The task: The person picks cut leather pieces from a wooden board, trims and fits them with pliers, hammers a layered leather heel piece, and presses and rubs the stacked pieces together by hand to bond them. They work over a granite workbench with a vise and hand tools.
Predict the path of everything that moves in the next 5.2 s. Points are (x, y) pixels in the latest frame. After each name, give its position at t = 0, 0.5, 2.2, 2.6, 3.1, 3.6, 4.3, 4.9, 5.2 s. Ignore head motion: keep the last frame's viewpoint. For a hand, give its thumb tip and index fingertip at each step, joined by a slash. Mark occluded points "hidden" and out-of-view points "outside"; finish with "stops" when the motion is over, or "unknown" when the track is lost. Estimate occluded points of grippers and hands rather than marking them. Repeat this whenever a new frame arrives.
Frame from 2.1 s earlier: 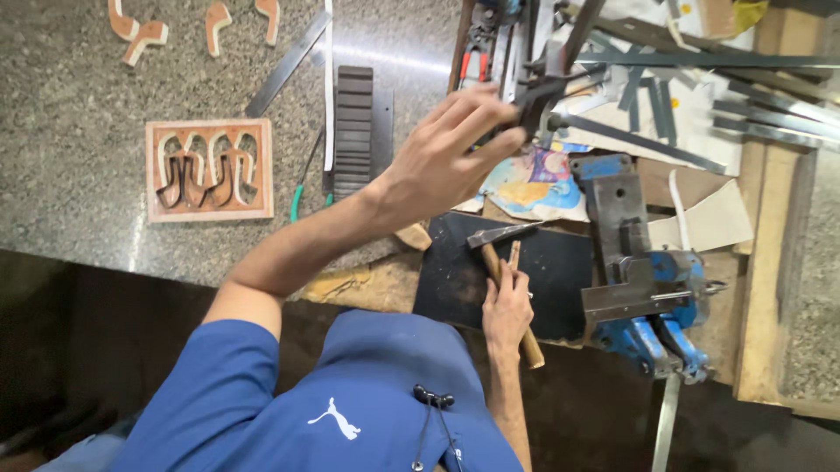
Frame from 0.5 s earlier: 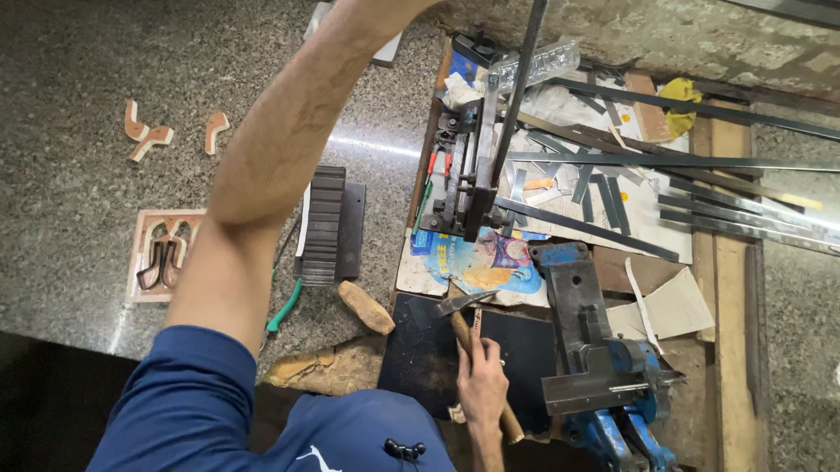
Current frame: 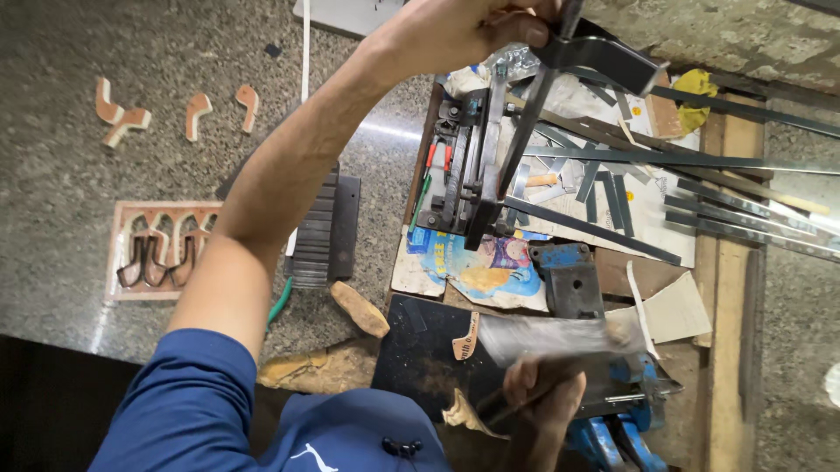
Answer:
bent steel strip die: (597, 55) (620, 68) hidden (511, 220) (452, 297) (438, 320) (443, 382) (443, 388) (444, 326)
wooden-handled hammer: (558, 361) (574, 195) (495, 376) (508, 378) (502, 410) stops
curved brown template piece with printed letters: (466, 341) (466, 341) (466, 341) (466, 341) (453, 351) (432, 365) (395, 421) (404, 426) (449, 377)
left hand: (540, 31)/(552, 23) (563, 48)/(568, 43) unknown
right hand: (556, 359)/(538, 348) (554, 222)/(589, 190) (489, 371)/(493, 350) (474, 364)/(495, 348) (450, 347)/(476, 326) (453, 372)/(454, 360) (454, 403)/(440, 399) (465, 419)/(441, 411) (460, 391)/(462, 380)

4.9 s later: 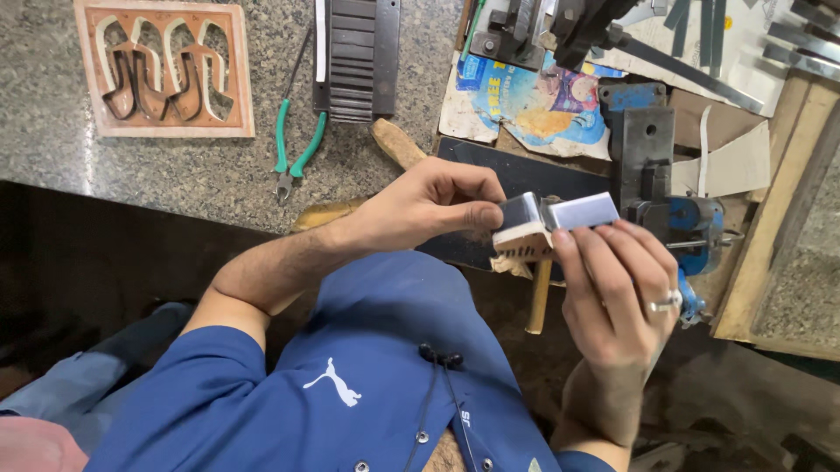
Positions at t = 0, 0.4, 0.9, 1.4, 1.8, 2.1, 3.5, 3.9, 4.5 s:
bent steel strip die: (555, 212) (538, 152) (669, 154) (648, 150) (634, 153) (634, 153) (698, 178) (608, 172) (588, 260)
curved brown template piece with printed letters: (530, 244) (516, 217) (495, 234) (495, 234) (495, 234) (495, 234) (495, 234) (564, 230) (563, 289)
steel lever handle of blue bender: (653, 364) (653, 364) (653, 364) (608, 410) (591, 390) (588, 397) (658, 386) stops
left hand: (498, 215)/(506, 220) (508, 194)/(516, 180) (625, 195)/(638, 179) (633, 178)/(643, 168) (623, 172)/(630, 164) (623, 172)/(631, 163) (636, 184)/(644, 173) (547, 171)/(573, 160) (531, 262)/(559, 239)
right hand: (583, 243)/(561, 232) (522, 233)/(528, 222) (590, 371)/(637, 379) (588, 465)/outside (575, 437)/(585, 444) (573, 443)/(587, 452) (495, 249)/(515, 224) (568, 249)/(580, 234) (594, 280)/(592, 292)

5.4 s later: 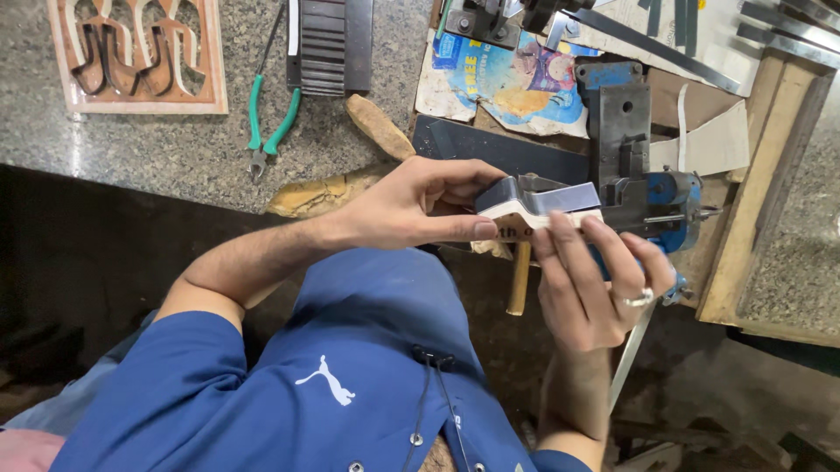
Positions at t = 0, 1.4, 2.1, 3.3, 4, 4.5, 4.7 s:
bent steel strip die: (538, 198) (549, 185) (547, 245) (533, 218) (531, 217) (528, 228) (527, 230)
curved brown template piece with printed letters: (528, 226) (547, 209) (539, 263) (518, 225) (518, 233) (511, 238) (511, 239)
left hand: (489, 234)/(520, 194) (488, 222)/(517, 195) (504, 240)/(517, 244) (485, 225)/(509, 187) (482, 233)/(500, 191) (505, 258)/(519, 197) (505, 254)/(518, 199)
right hand: (553, 234)/(539, 225) (487, 223)/(576, 202) (574, 266)/(604, 228) (558, 263)/(574, 223) (557, 279)/(576, 241) (545, 286)/(559, 254) (541, 285)/(555, 257)

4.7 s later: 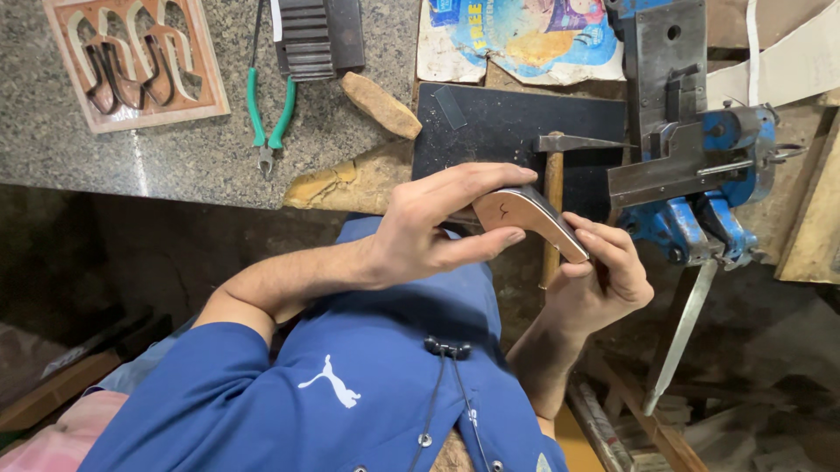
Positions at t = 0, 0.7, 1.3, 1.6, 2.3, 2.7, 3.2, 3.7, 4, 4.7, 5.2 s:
bent steel strip die: (542, 205) (514, 143) (389, 82) (337, 57) (331, 63) (357, 74) (369, 85) (372, 84) (374, 85) (341, 60) (353, 70)
wooden-handled hammer: (554, 186) (554, 186) (566, 173) (571, 188) (359, 132) (359, 132) (359, 132) (359, 132) (359, 132) (490, 145) (492, 147)
curved brown template piece with printed letters: (525, 216) (493, 141) (374, 85) (344, 68) (344, 62) (370, 75) (384, 87) (385, 92) (388, 93) hidden hidden
left hand: (515, 237)/(522, 173) (499, 177)/(515, 129) (383, 107)/(396, 99) (319, 66)/(355, 82) (302, 54)/(343, 100) (307, 63)/(352, 75) (332, 94)/(362, 91) (338, 106)/(367, 84) (331, 109)/(362, 77) (343, 90)/(335, 74) (356, 97)/(344, 86)
right hand: (565, 265)/(582, 230) (505, 195)/(514, 203) (537, 187)/(577, 159) (565, 179)/(570, 158) (426, 59)/(429, 24) (409, 54)/(415, 20) (427, 68)/(429, 35) (425, 66)/(429, 33) (433, 72)/(436, 39) (499, 147)/(535, 95) (509, 136)/(517, 105)

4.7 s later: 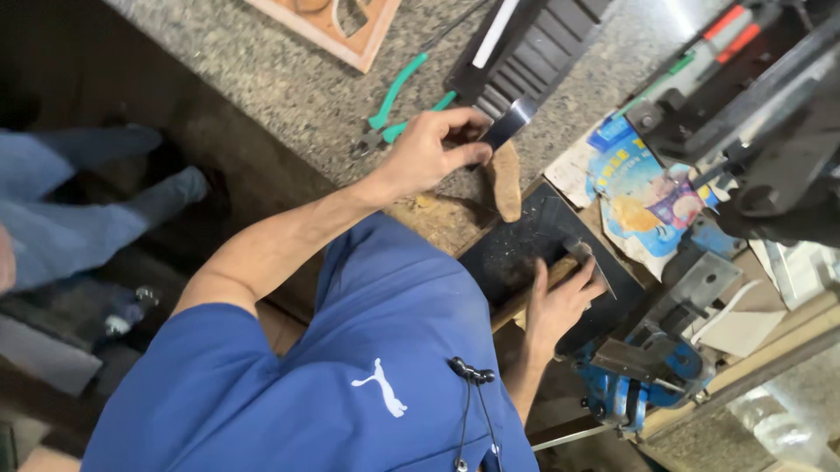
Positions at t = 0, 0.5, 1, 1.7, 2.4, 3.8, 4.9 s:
bent steel strip die: (507, 126) (499, 125) (498, 131) (505, 127) (510, 123) (545, 213) (539, 275)
wooden-handled hammer: (554, 275) (558, 284) (545, 147) (551, 191) (546, 233) (536, 301) (536, 301)
curved brown template piece with printed letters: hidden hidden hidden hidden hidden (548, 230) (547, 260)
left hand: (489, 153)/(489, 126) (483, 149)/(478, 126) (489, 151)/(484, 125) (493, 153)/(486, 130) (497, 147)/(498, 128) (518, 234)/(530, 216) (509, 277)/(521, 242)
right hand: (544, 259)/(602, 253) (567, 273)/(583, 245) (540, 194)/(560, 142) (537, 212)/(550, 177) (529, 256)/(560, 223) (566, 235)/(589, 204) (554, 280)/(592, 242)

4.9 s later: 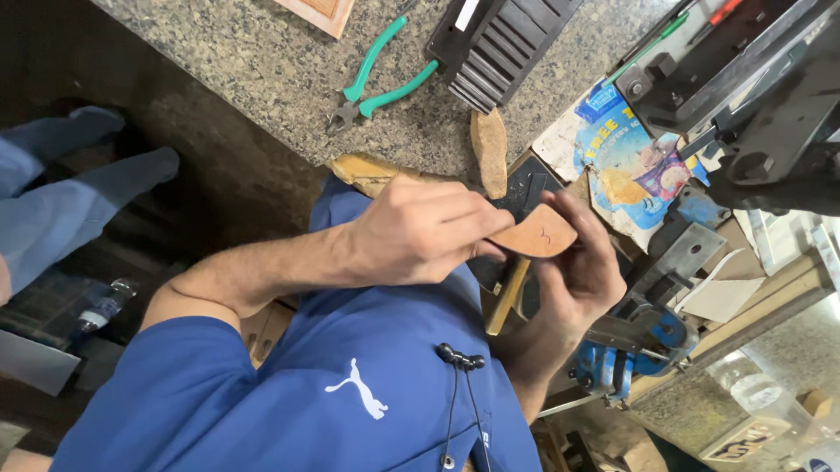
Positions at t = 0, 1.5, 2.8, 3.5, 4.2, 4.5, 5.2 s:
bent steel strip die: (525, 250) (497, 104) (539, 194) (550, 296) (543, 325) (549, 327) (545, 348)
wooden-handled hammer: (514, 279) (549, 128) (529, 266) stops
curved brown template piece with printed letters: (533, 235) (489, 92) (543, 184) (532, 318) (531, 347) (539, 350) (543, 369)
left hand: (494, 254)/(506, 216) (487, 119)/(480, 97) (502, 209)/(512, 179) (526, 309)/(553, 269) (514, 320)/(524, 301) (521, 322)/(532, 305) (515, 352)/(535, 334)
right hand: (541, 255)/(579, 215) (531, 156)/(556, 105) (525, 258)/(555, 239) (534, 324)/(572, 296) (527, 351)/(574, 360) (528, 351)/(575, 359) (532, 369)/(580, 380)

